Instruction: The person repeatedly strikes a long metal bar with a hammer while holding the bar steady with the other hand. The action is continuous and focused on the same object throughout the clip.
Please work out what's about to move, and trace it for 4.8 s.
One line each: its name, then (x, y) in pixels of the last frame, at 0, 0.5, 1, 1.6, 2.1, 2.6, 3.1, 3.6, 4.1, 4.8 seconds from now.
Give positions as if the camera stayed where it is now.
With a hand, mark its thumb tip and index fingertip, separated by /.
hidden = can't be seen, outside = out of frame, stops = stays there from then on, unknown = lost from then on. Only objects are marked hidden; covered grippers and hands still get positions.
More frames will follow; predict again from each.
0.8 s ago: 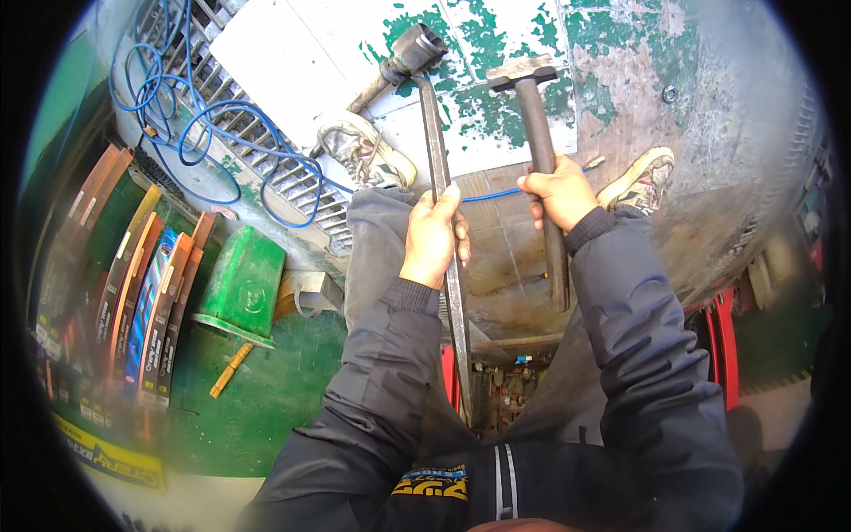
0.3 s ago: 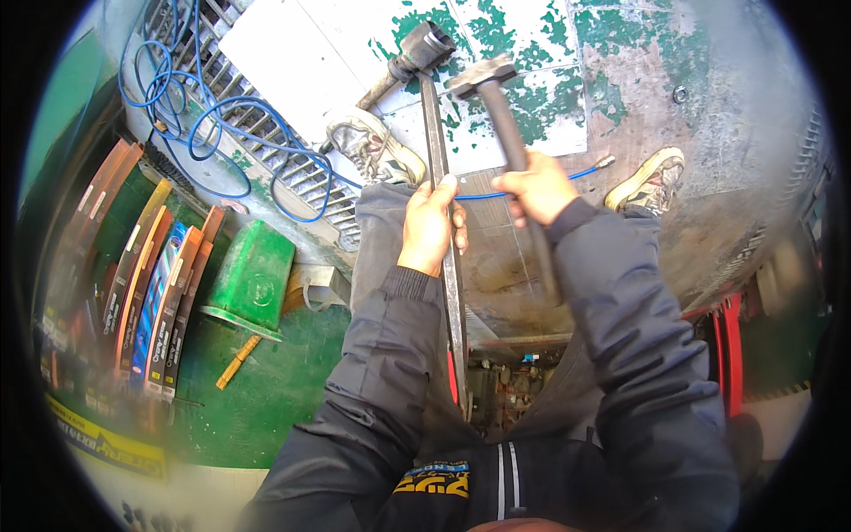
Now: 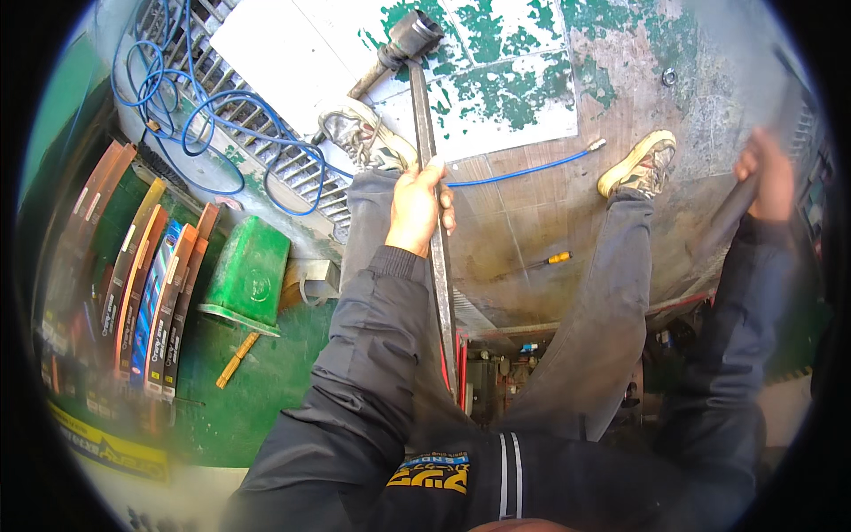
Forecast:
long metal pry bar: (435, 226) (451, 236) (441, 238) (457, 239) (464, 248) (458, 232) (439, 211) (426, 213) (426, 217) (418, 218)
sledge hammer with dark handle: (761, 166) (528, 145) (574, 85) (564, 40) (564, 40) (563, 82) (557, 87) (554, 126) (494, 135) (597, 143)
axle shaft with CV joint: (388, 59) (388, 59) (388, 59) (398, 94) (422, 66) (421, 54) stops
left hand: (436, 157)/(443, 172) (458, 187)/(460, 200) (444, 184)/(449, 196) (463, 206)/(466, 212) (477, 204)/(476, 214) (474, 190)/(474, 202) (450, 172)/(451, 188) (438, 163)/(440, 179) (432, 155)/(440, 172) (418, 150)/(427, 168)
right hand: (738, 116)/(739, 127) (521, 175)/(524, 167) (563, 107)/(577, 83) (452, 97)/(431, 60) (460, 40)/(470, 9) (545, 47)/(573, 27) (544, 105)/(556, 95) (537, 142)/(538, 133) (476, 167)/(484, 145) (620, 116)/(622, 120)

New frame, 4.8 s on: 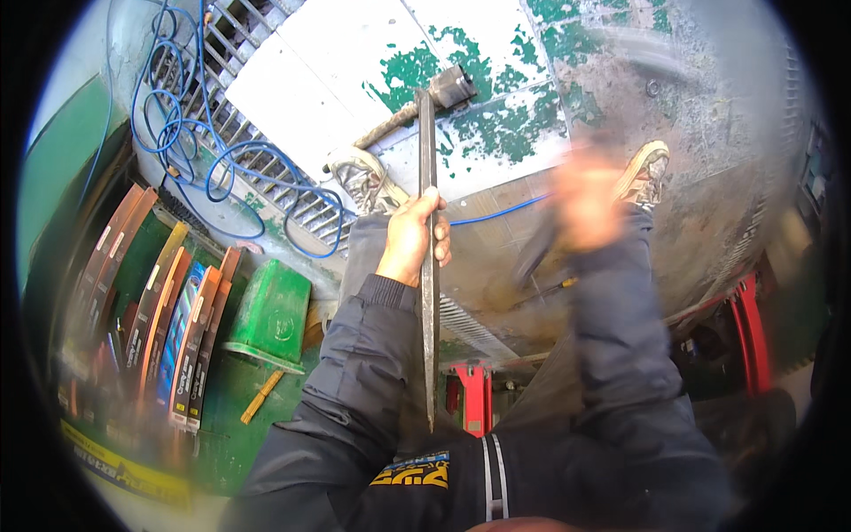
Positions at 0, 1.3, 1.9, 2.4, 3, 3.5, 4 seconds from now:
long metal pry bar: (429, 253) (414, 277) (362, 241) (341, 226) (340, 223) (336, 217) (330, 218)
sledge hammer with dark handle: (585, 166) (478, 214) (462, 216) (460, 218) (464, 209) (436, 198) hidden
left hand: (425, 191)/(434, 207) (424, 236)/(426, 252) (372, 233)/(370, 246) (349, 212)/(351, 233) (344, 213)/(346, 235) (340, 211)/(338, 234) (338, 208)/(334, 230)
right hand: (599, 139)/(602, 142) (457, 239)/(467, 231) (442, 239)/(451, 229) (438, 241)/(449, 233) (443, 230)/(453, 223) (416, 213)/(432, 218) unknown

